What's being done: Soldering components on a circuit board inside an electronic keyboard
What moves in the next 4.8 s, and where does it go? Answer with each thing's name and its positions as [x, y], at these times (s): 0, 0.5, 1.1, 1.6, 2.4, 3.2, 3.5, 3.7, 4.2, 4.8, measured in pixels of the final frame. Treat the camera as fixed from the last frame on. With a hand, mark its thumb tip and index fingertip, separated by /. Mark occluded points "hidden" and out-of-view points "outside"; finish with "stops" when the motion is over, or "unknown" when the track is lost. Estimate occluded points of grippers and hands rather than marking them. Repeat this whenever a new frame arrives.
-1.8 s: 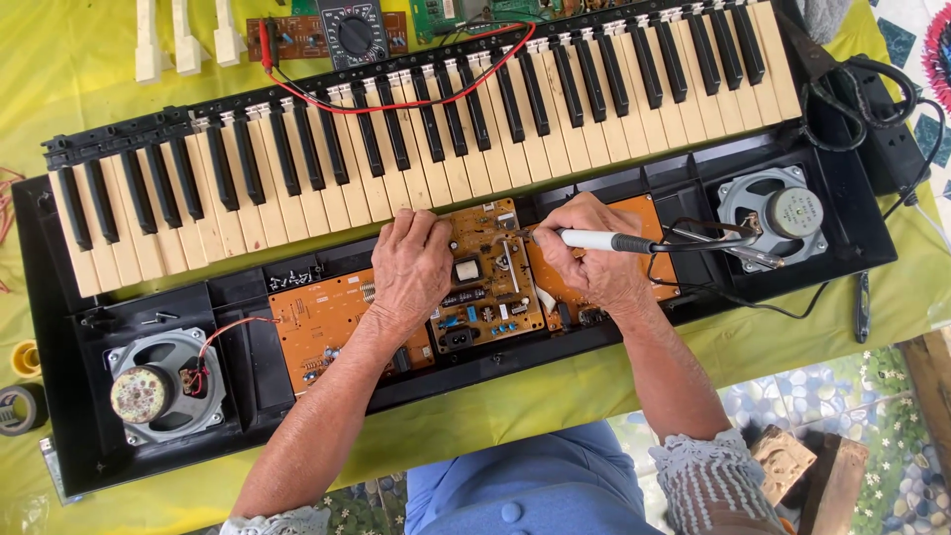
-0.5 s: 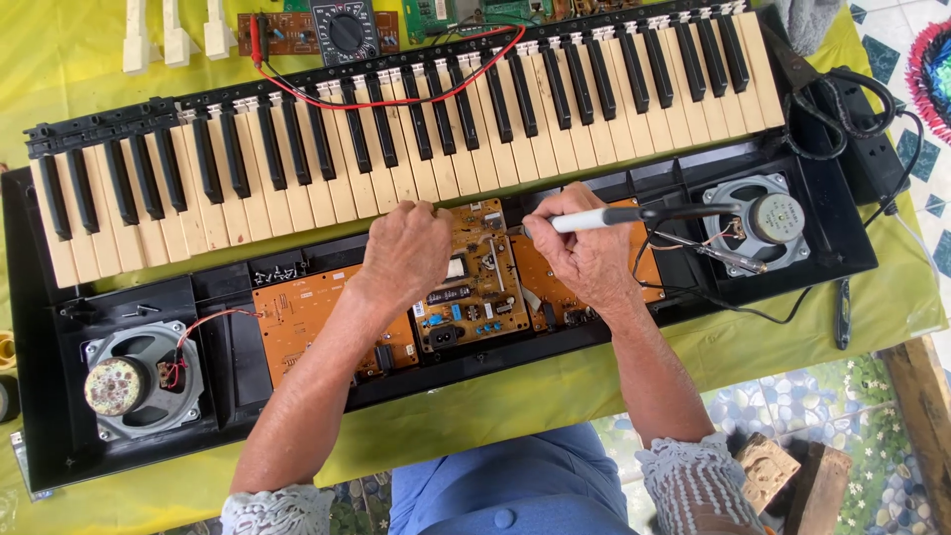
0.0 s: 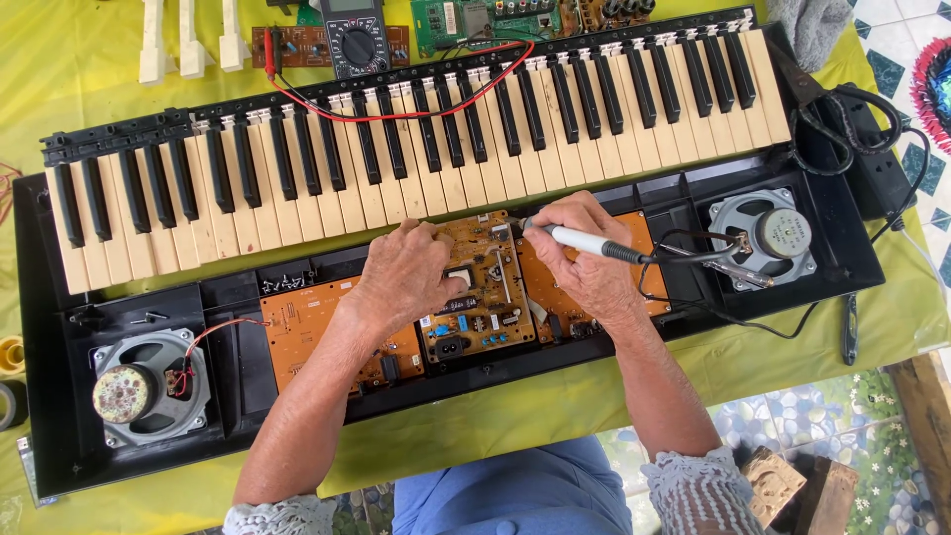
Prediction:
white and grey corded soldering iron: [574, 238] [591, 253] [579, 257] [580, 254] [576, 252] [579, 218] [573, 221] stops
right hand: [529, 222]/[537, 224] [548, 214]/[556, 234] [533, 220]/[544, 238] [534, 219]/[542, 235] [527, 227]/[540, 234] [539, 216]/[548, 204] [532, 220]/[543, 205] stops

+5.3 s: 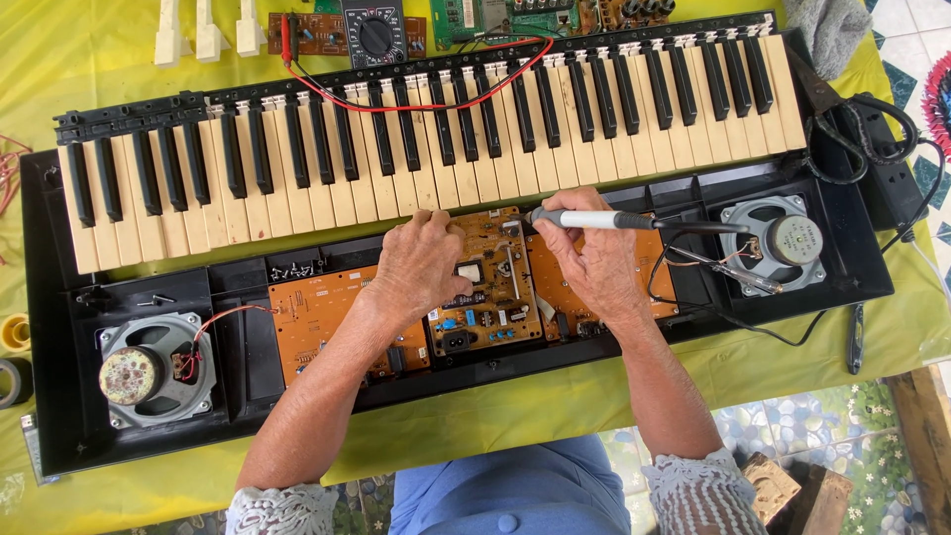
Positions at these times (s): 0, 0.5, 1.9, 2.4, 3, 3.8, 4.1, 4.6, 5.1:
white and grey corded soldering iron: [580, 218] [594, 235] [559, 237] [560, 242] [557, 238] [561, 238] [558, 242] stops
left hand: [466, 293]/[450, 240] [464, 293]/[448, 242] [462, 287]/[452, 240] [458, 232]/[447, 231] [448, 234]/[443, 234] [453, 243]/[448, 243] [480, 265]/[450, 234] [470, 293]/[455, 229] [473, 294]/[452, 230]
right hand: [538, 221]/[547, 212] [546, 230]/[559, 229] [524, 238]/[530, 229] [528, 239]/[531, 230] [524, 240]/[531, 230] [527, 238]/[536, 231] [522, 240]/[529, 233] stops

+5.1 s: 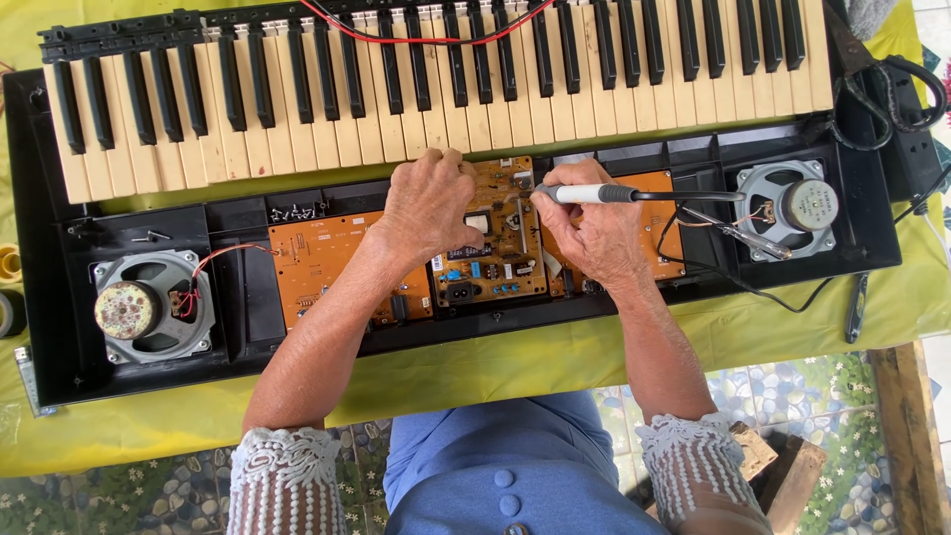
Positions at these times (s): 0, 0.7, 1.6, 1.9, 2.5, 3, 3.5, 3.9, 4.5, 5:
white and grey corded soldering iron: [572, 193] [617, 183] [606, 178] [615, 181] [611, 172] [614, 171] [614, 176] [609, 174] stops
right hand: [537, 189]/[547, 183] [574, 175]/[583, 178] [566, 171]/[574, 173] [575, 171]/[580, 174] [574, 167]/[580, 169] [577, 168]/[584, 170] [573, 169]/[581, 169] [568, 169]/[576, 168] [563, 168]/[575, 167] [559, 172]/[572, 171]

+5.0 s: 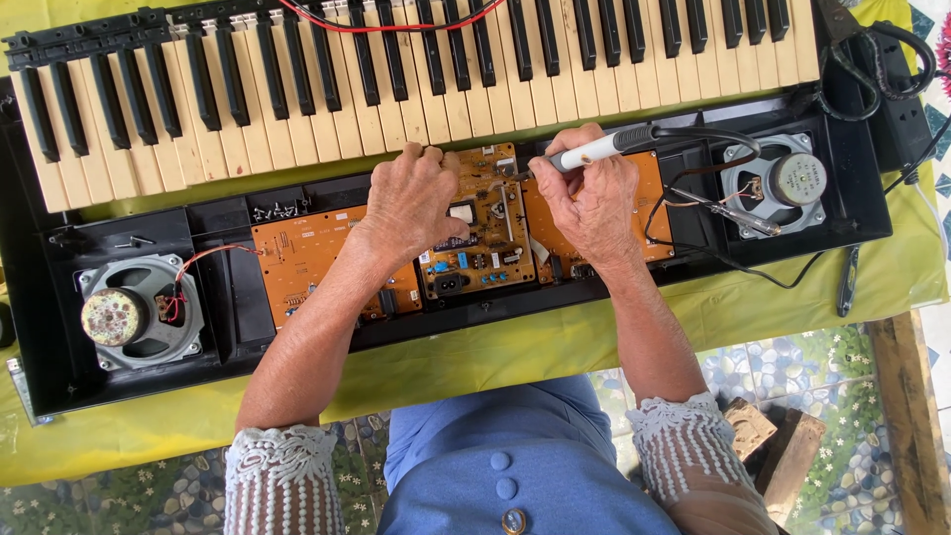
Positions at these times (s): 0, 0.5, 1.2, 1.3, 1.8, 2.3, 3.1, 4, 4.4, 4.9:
white and grey corded soldering iron: [581, 155] [606, 180] [571, 179] [570, 179] [560, 177] [578, 201] [535, 211] [558, 242] [547, 254] [578, 256]
right hand: [536, 157]/[550, 155] [560, 163]/[566, 165] [535, 173]/[546, 182] [537, 173]/[545, 182] [525, 176]/[536, 181] [527, 200]/[538, 203] [501, 207]/[510, 213] [521, 248]/[523, 250] [506, 267]/[513, 261] [523, 266]/[535, 250]

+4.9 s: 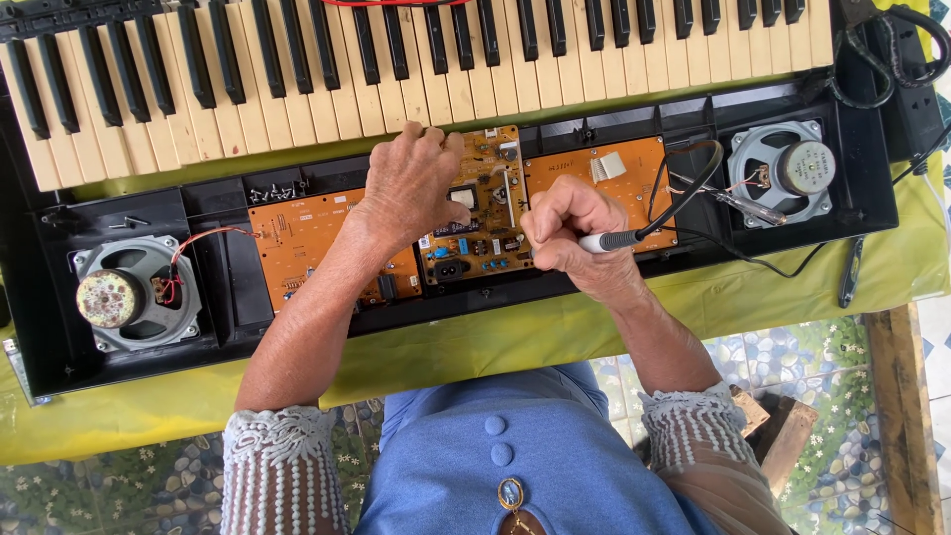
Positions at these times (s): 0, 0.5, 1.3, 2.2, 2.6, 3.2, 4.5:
white and grey corded soldering iron: [585, 242] [557, 257] [603, 275] [591, 278] [575, 275] [563, 281] [545, 268]
right hand: [529, 251]/[541, 235] [511, 228]/[489, 242] [557, 252]/[569, 299] [543, 252]/[553, 302] [529, 252]/[538, 298] [530, 253]/[525, 299] [513, 233]/[525, 283]

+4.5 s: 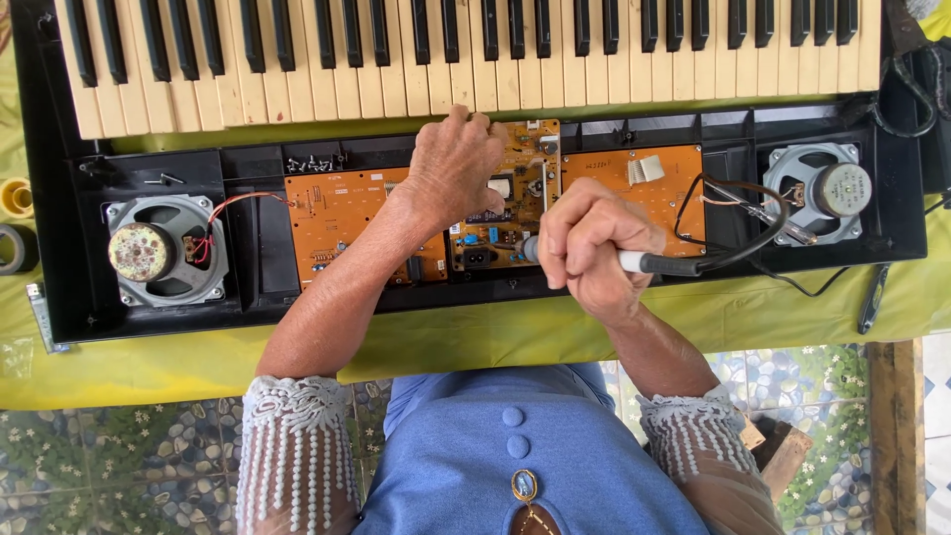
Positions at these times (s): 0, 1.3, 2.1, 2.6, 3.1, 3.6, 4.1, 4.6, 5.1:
white and grey corded soldering iron: [597, 257] [565, 247] [549, 252] [520, 238] [491, 233] [479, 228] [458, 223] [448, 217] [445, 214]
left hand: [499, 212]/[490, 136] [496, 209]/[492, 135] [490, 197]/[493, 134] [495, 163]/[493, 139] [490, 155]/[490, 147] [484, 153]/[484, 145] [485, 142]/[481, 137] [483, 129]/[477, 142] [481, 138]/[473, 140]
right hand: [571, 220]/[574, 272] [530, 207]/[524, 259] [497, 213]/[497, 213] [466, 205]/[462, 199] [436, 204]/[429, 200] [423, 199]/[412, 195] [399, 199]/[387, 194] [391, 198]/[380, 193] [392, 194]/[376, 194]

